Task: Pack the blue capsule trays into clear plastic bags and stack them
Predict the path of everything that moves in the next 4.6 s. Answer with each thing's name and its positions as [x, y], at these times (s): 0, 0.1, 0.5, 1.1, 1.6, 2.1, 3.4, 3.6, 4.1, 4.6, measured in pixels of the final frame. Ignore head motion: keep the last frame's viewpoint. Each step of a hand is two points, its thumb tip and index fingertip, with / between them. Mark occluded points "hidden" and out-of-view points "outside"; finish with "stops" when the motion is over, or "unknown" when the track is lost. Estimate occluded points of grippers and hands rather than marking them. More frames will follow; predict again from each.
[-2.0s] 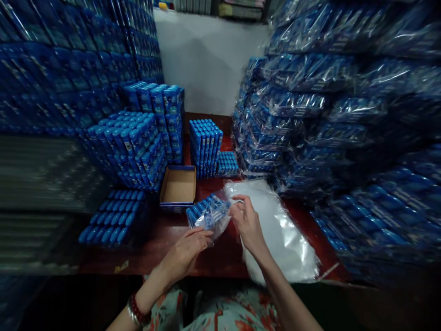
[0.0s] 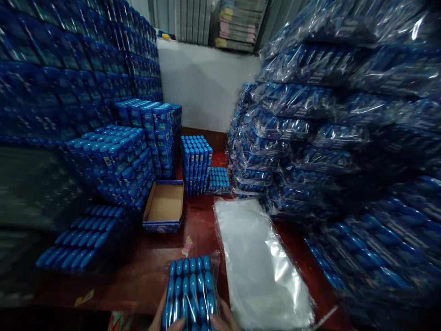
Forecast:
bagged box of blue capsules: hidden [202, 275] [224, 194] [223, 177] [221, 170] stops
shallow blue cardboard box: [165, 203] [165, 203] [165, 203] [165, 203] [165, 203] [165, 203] [173, 199] [201, 264] [195, 298] [195, 298]
blue capsule tray: [196, 145] [196, 145] [196, 145] [196, 145] [196, 145] [196, 145] [196, 145] [196, 145] [196, 145] [203, 171]

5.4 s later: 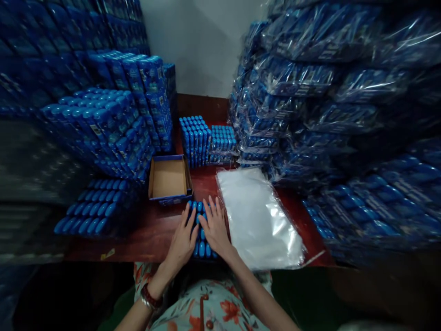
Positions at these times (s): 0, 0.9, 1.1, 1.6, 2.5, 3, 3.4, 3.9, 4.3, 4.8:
clear plastic bag: hidden [254, 215] [255, 216] [261, 220] [262, 221] [262, 217] [234, 166] [203, 186] [195, 196] [199, 198]
left hand: [198, 225]/[197, 208] [182, 203]/[186, 202] [171, 204]/[175, 202] [247, 226]/[256, 205] [253, 199]/[251, 202] [239, 184]/[243, 184] [203, 154]/[206, 153] [187, 210]/[190, 212] [170, 225]/[172, 225] [180, 221]/[180, 224]
right hand: [199, 217]/[201, 199] [257, 227]/[259, 223] [256, 229]/[257, 233] [252, 200]/[255, 208] [264, 192]/[256, 195] [254, 190]/[250, 182] [261, 167]/[255, 167] [220, 205]/[214, 202] [205, 210]/[203, 217] [214, 211]/[213, 216]

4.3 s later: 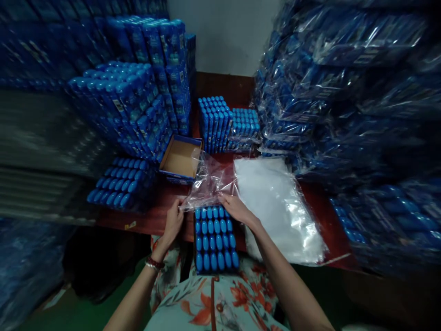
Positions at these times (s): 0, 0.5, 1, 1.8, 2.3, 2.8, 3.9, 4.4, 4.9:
shallow blue cardboard box: [216, 255] [216, 255] [214, 254] [215, 252] [215, 252] [215, 254] [202, 204] [200, 207] [198, 203]
blue capsule tray: [216, 238] [216, 238] [214, 243] [215, 236] [215, 236] [215, 231] [205, 184] [192, 185] [201, 184]
clear plastic bag: [210, 182] [214, 185] [214, 183] [214, 183] [215, 218] [214, 230] [205, 182] [198, 193] [201, 178]
left hand: [184, 207]/[186, 208] [194, 205]/[194, 207] [195, 208]/[194, 208] [192, 211]/[194, 214] [181, 260]/[191, 260] unknown
right hand: [219, 197]/[217, 203] [229, 198]/[227, 203] [229, 202]/[229, 194] [237, 208]/[234, 212] [246, 262]/[239, 265] [249, 257]/[248, 267] [232, 159]/[226, 149] [181, 155]/[183, 159] unknown

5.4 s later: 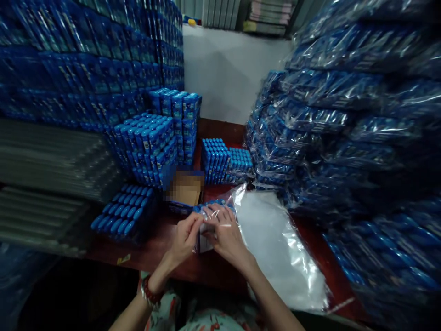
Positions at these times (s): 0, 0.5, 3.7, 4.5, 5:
shallow blue cardboard box: [209, 234] [217, 231] [246, 155] stops
blue capsule tray: [210, 211] [210, 214] [247, 147] stops
clear plastic bag: [212, 221] [219, 222] [246, 151] stops
shallow blue cardboard box: [186, 188] [186, 188] [186, 188] [212, 253] [219, 265]
clear plastic bag: [272, 244] [272, 244] hidden [273, 234] [273, 234]
left hand: [201, 217]/[208, 222] [201, 246]/[215, 248] [227, 175]/[227, 171] [216, 284]/[217, 287] unknown
right hand: [207, 230]/[203, 209] [240, 204]/[249, 199] unknown

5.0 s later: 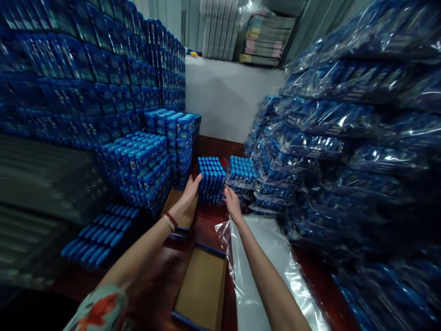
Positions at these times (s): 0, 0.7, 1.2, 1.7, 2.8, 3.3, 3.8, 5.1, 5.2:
blue capsule tray: [212, 168] [210, 200] [202, 290] [207, 289] [201, 294] stops
clear plastic bag: [265, 271] [265, 271] [265, 271] [265, 271] [268, 291] [248, 259] [229, 254] [198, 229] [199, 236]
right hand: [226, 188]/[224, 186] [233, 206]/[221, 203] [215, 290]/[226, 267] [221, 285]/[224, 258] [268, 283]/[265, 264] [253, 247]/[249, 247] [233, 246]/[232, 239] [226, 248]/[219, 249] [223, 254]/[217, 259]

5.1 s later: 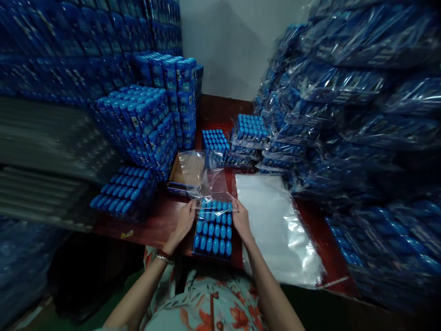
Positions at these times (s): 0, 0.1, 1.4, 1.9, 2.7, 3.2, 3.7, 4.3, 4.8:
shallow blue cardboard box: [213, 244] [213, 244] [213, 244] [213, 244] [209, 244] [205, 210] [202, 206] [200, 207] [196, 207]
blue capsule tray: [214, 228] [214, 228] [214, 228] [214, 228] [208, 223] [209, 188] [207, 185] stops
clear plastic bag: [208, 184] [210, 190] [209, 197] [208, 226] [211, 235] [204, 186] [199, 182] [196, 193] [192, 185]
left hand: [196, 202]/[200, 206] [196, 208]/[200, 213] [192, 216]/[196, 203] [180, 262]/[185, 261] [176, 242]/[186, 240] [182, 161]/[183, 160] [177, 160]/[184, 159] [179, 166]/[187, 159] [169, 158]/[179, 161]
right hand: [234, 199]/[227, 201] [231, 203]/[225, 208] [232, 222]/[225, 221] [234, 269]/[222, 265] [250, 225]/[247, 231] [228, 149]/[233, 148] [227, 143]/[226, 140] [181, 162]/[180, 163] [373, 147]/[315, 151]

